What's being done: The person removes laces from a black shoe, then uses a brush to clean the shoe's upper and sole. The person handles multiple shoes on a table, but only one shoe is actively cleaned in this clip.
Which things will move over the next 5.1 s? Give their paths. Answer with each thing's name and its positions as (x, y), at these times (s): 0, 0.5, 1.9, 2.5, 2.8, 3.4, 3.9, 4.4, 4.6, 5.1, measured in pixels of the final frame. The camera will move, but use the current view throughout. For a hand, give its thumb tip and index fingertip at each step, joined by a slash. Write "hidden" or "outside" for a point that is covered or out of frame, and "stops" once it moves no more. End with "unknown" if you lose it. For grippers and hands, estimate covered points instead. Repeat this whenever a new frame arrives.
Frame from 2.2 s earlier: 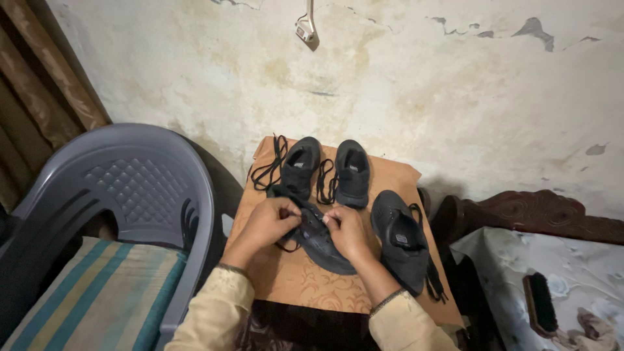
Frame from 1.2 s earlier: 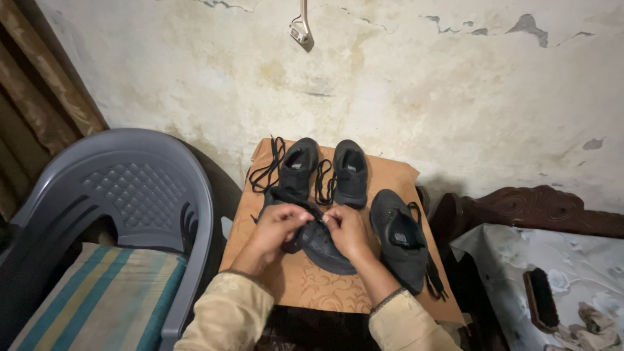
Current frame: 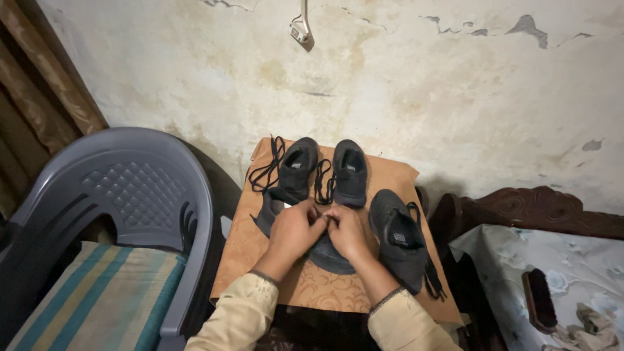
black shoe: (317, 245) (314, 239) (312, 236) (307, 233) (306, 234) (308, 236) (300, 234) (295, 238) stops
black shoelace: (318, 218) (299, 249) (292, 246) (283, 245) (284, 250) (245, 224) (277, 246) (266, 248) (269, 246) (275, 247)
left hand: (324, 220)/(313, 218) (316, 220)/(313, 213) (304, 215)/(304, 216) (267, 186)/(266, 192) (274, 200)/(271, 192) (298, 211)/(302, 209) (303, 216)/(309, 220) (303, 233)/(304, 231) (307, 231)/(308, 229) (313, 233)/(313, 231)
right hand: (330, 219)/(325, 214) (325, 217)/(326, 218) (325, 218)/(328, 217) (325, 218)/(327, 216) (323, 216)/(326, 213) (326, 227)/(324, 220) (319, 227)/(320, 225) (320, 225)/(321, 221) (307, 240)/(311, 234) (324, 231)/(328, 229)

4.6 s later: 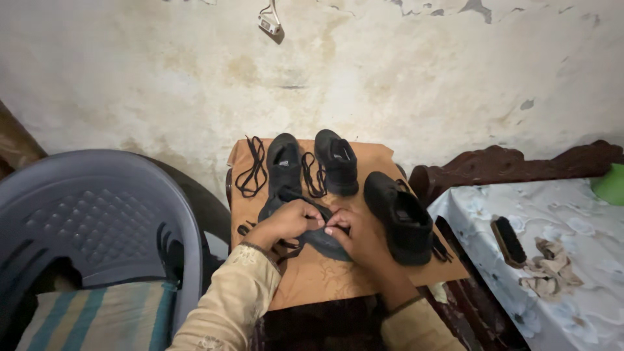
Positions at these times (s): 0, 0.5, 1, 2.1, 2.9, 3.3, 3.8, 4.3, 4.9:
right hand: (329, 232)/(331, 226) (341, 221)/(344, 219) (330, 230)/(335, 227) (342, 218)/(345, 217) (332, 237)/(337, 221) (342, 218)/(345, 215) (333, 230)/(339, 224) (332, 237)/(339, 233) (331, 233)/(339, 229)

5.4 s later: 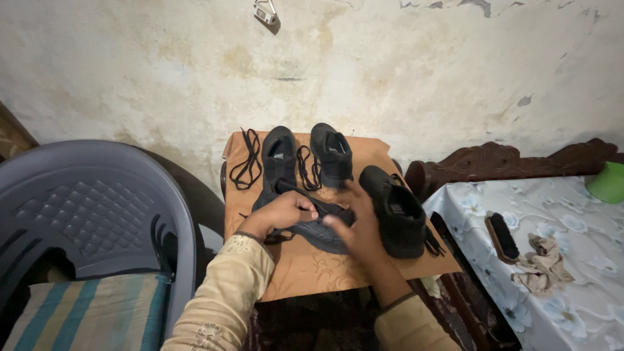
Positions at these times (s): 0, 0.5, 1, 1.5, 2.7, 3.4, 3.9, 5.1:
black shoelace: (331, 210) (330, 209) (330, 209) (323, 210) (338, 206) (328, 190) (335, 190) (309, 250)
left hand: (315, 217)/(313, 218) (316, 217)/(313, 219) (316, 216)/(314, 219) (315, 218)/(314, 218) (312, 216)/(318, 214) (316, 209)/(312, 205) (317, 203)/(324, 198) (315, 197)/(315, 195)
right hand: (329, 220)/(338, 204) (348, 202)/(353, 197) (344, 207)/(348, 199) (324, 220)/(331, 217) (335, 213)/(340, 200) (353, 178)/(353, 160) (353, 186)/(351, 183) (326, 198)/(329, 197)

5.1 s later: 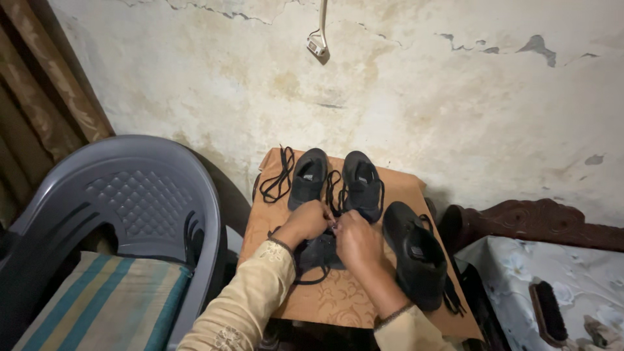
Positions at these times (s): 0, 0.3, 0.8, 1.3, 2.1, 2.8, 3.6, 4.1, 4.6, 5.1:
right hand: (340, 229)/(343, 228) (345, 230)/(351, 224) (349, 223)/(352, 220) (342, 228)/(347, 225) (339, 225)/(341, 224) (338, 229)/(340, 220) (339, 231)/(343, 225) (342, 223)/(348, 212) (351, 218)/(353, 214) (352, 217)/(354, 217)

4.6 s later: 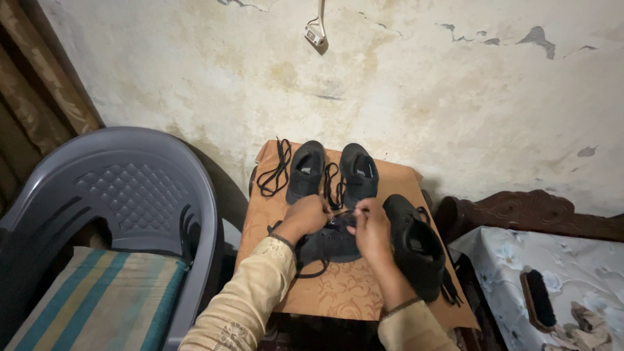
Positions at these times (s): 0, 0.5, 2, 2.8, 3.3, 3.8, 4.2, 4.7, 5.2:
black shoelace: (319, 267) (318, 266) (318, 266) (318, 269) (319, 268) (320, 267) (321, 267) (319, 267) (343, 218)
right hand: (352, 211)/(354, 207) (353, 210)/(355, 210) (352, 212)/(358, 203) (339, 223)/(344, 218) (348, 214)/(355, 203) (354, 213)/(357, 210) (349, 215)/(351, 213) (350, 226)/(346, 219) (378, 213)/(391, 189)

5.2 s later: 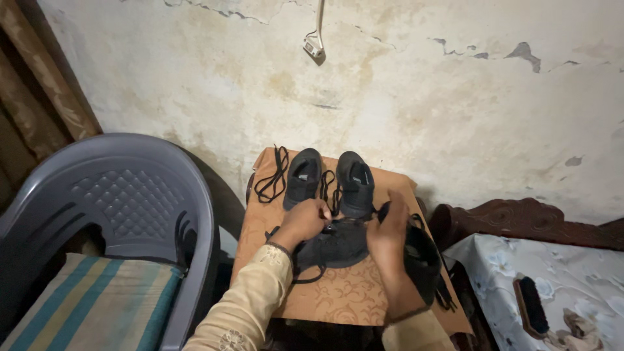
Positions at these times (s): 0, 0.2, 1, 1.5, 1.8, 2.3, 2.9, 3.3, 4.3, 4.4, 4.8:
black shoe: (320, 246) (320, 246) (327, 254) (327, 257) (330, 256) (327, 249) (328, 260) (330, 263) (330, 259) stops
black shoelace: (341, 223) (318, 270) (384, 242) (402, 242) (420, 241) (381, 142) (339, 245) (340, 250) (346, 245) (346, 243) (339, 241)
left hand: (328, 220)/(327, 217) (329, 219)/(326, 215) (333, 228)/(336, 222) (330, 220)/(331, 218) (349, 222)/(346, 225) (276, 161)/(265, 146) (338, 260)/(339, 239) (335, 257)/(341, 245) (328, 258)/(331, 243) (329, 256)/(331, 243) (325, 233)/(327, 231)
right hand: (375, 219)/(388, 196) (358, 223)/(359, 203) (438, 226)/(430, 221) (554, 206)/(550, 181) (541, 228)/(531, 202) (400, 148)/(408, 113) (350, 251)/(348, 245) (355, 253)/(352, 248) (355, 242)/(353, 238) (356, 241)/(352, 237) (350, 249)/(357, 242)

